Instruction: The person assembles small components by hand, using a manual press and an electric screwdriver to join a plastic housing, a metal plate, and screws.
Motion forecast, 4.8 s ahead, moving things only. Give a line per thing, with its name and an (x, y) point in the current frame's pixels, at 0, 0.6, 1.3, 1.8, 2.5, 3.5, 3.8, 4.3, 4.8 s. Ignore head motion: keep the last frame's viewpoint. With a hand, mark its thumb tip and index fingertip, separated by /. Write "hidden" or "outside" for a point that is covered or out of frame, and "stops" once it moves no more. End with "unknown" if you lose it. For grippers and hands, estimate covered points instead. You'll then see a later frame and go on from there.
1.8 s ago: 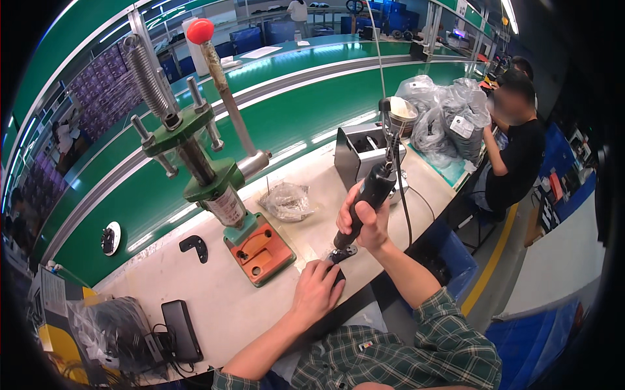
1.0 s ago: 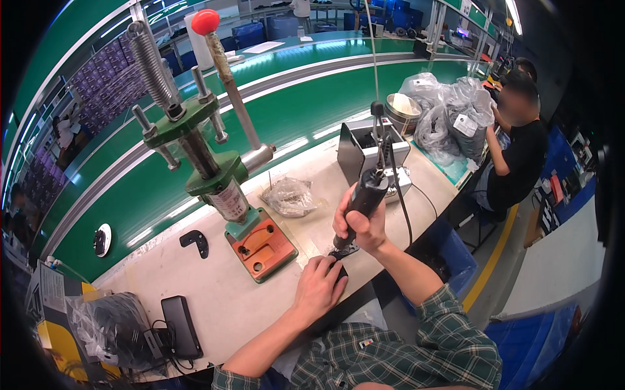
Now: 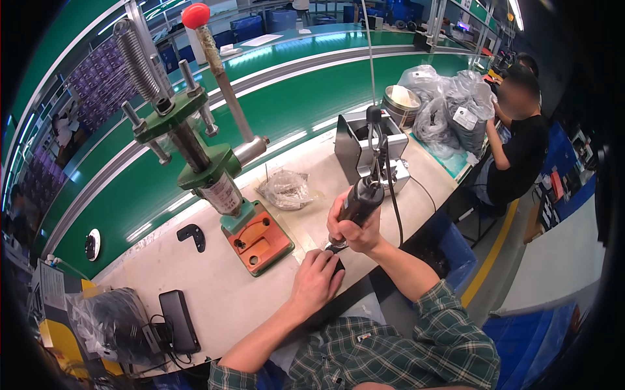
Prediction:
black electric screwdriver: (358, 208) (367, 204) (346, 202) (362, 213) (356, 192) (446, 200) (443, 201) (372, 193) (364, 196)
left hand: (342, 274)/(339, 257) (341, 274)/(337, 258) (342, 274)/(338, 258) (339, 277)/(338, 258) (339, 274)/(337, 258) (337, 263)/(322, 252) (342, 268)/(327, 253) (345, 276)/(347, 259) (348, 277)/(350, 259)
right hand: (335, 226)/(338, 208) (343, 220)/(343, 214) (323, 219)/(327, 201) (347, 234)/(343, 213) (367, 203)/(339, 184) (469, 224)/(417, 196) (465, 223)/(413, 196) (361, 200)/(350, 191) (348, 203)/(343, 195)

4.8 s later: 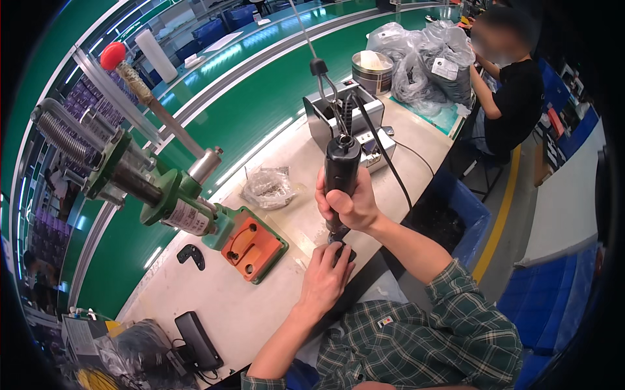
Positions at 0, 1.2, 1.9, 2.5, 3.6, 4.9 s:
black electric screwdriver: (341, 181) (342, 182) (344, 189) (350, 185) (328, 190) (341, 178)
left hand: (352, 265)/(349, 247) (352, 264)/(349, 246) (352, 264)/(349, 246) (350, 265)/(350, 247) (348, 263)/(347, 245) (333, 261)/(333, 247)
right hand: (323, 194)/(320, 185) (330, 201)/(320, 188) (324, 214)/(321, 200) (318, 204)/(328, 196) (311, 220)/(316, 198) (352, 217)/(321, 180)

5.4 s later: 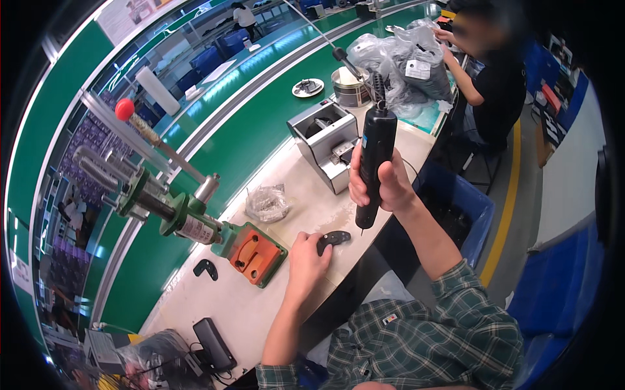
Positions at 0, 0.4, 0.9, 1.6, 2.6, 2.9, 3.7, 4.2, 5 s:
black electric screwdriver: (374, 164) (384, 164) (377, 91) (351, 144) (352, 156) stops
black plastic housing with metal plate: (332, 240) (330, 238) (334, 244) (327, 245) (351, 295) hidden hidden hidden hidden
left hand: (330, 247)/(321, 235) (327, 248)/(319, 240) (333, 251)/(323, 241) (328, 250)/(316, 241) (352, 299)/(344, 283) (295, 305)/(289, 296) (254, 340)/(248, 338) outside (267, 370)/(264, 375)
right hand: (394, 168)/(354, 166) (408, 171)/(362, 169) (366, 75)/(359, 88) (333, 148)/(341, 140) (366, 294)/(363, 297) (438, 235)/(442, 239) (333, 292)/(330, 291) (303, 308)/(304, 307) (297, 316)/(299, 312)

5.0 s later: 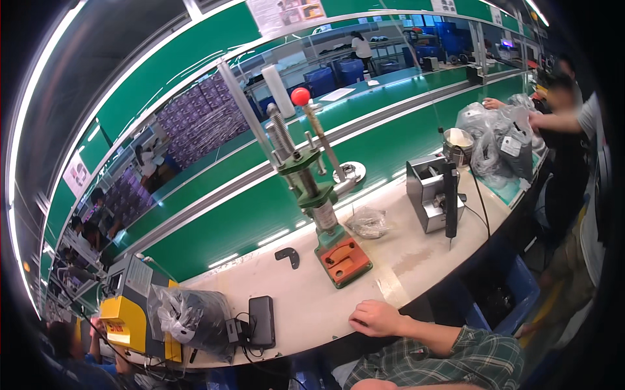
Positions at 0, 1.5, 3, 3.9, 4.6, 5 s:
left hand: (281, 369)/(274, 372) (342, 284)/(333, 273) (184, 313)/(181, 311) (178, 317)/(177, 312) (343, 289)/(344, 287) (350, 287)/(349, 285)
right hand: (353, 323)/(356, 320) (344, 270)/(339, 242) (359, 273)/(350, 261) (355, 266)/(351, 261) (356, 286)/(350, 279) (357, 282)/(354, 279)

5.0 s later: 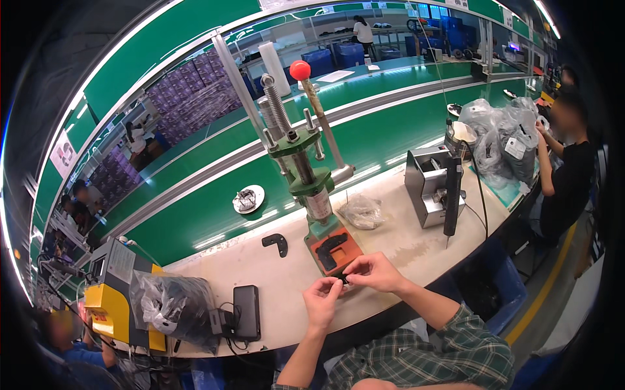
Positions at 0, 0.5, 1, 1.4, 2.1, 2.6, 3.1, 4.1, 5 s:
small black plastic piece: (341, 278) (335, 242) (329, 246) (329, 245) hidden hidden hidden hidden hidden
left hand: (340, 281)/(339, 279) (328, 265)/(325, 259) unknown
right hand: (349, 276)/(345, 273) (354, 250)/(348, 246) (341, 241)/(336, 238) (335, 242)/(335, 238) (370, 210)/(366, 210) (367, 211)/(368, 209) (364, 228)/(369, 228) (339, 239)/(335, 236) (338, 241)/(333, 237)

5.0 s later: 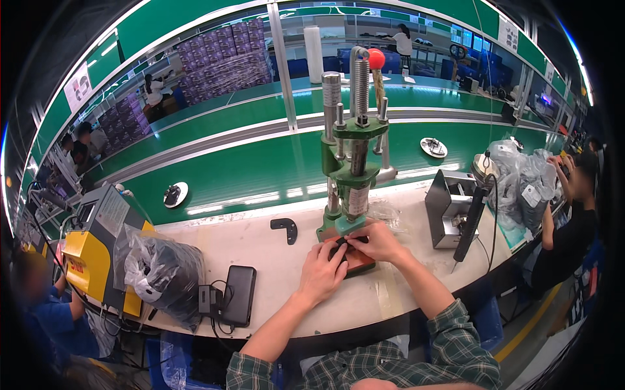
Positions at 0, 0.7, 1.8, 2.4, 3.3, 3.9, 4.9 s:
left hand: (346, 263)/(345, 245) (345, 246)/(336, 234) stops
right hand: (353, 241)/(348, 236) (367, 234)/(359, 227) (363, 244)/(357, 240) (363, 244)/(357, 239) (363, 245)/(354, 239) stops

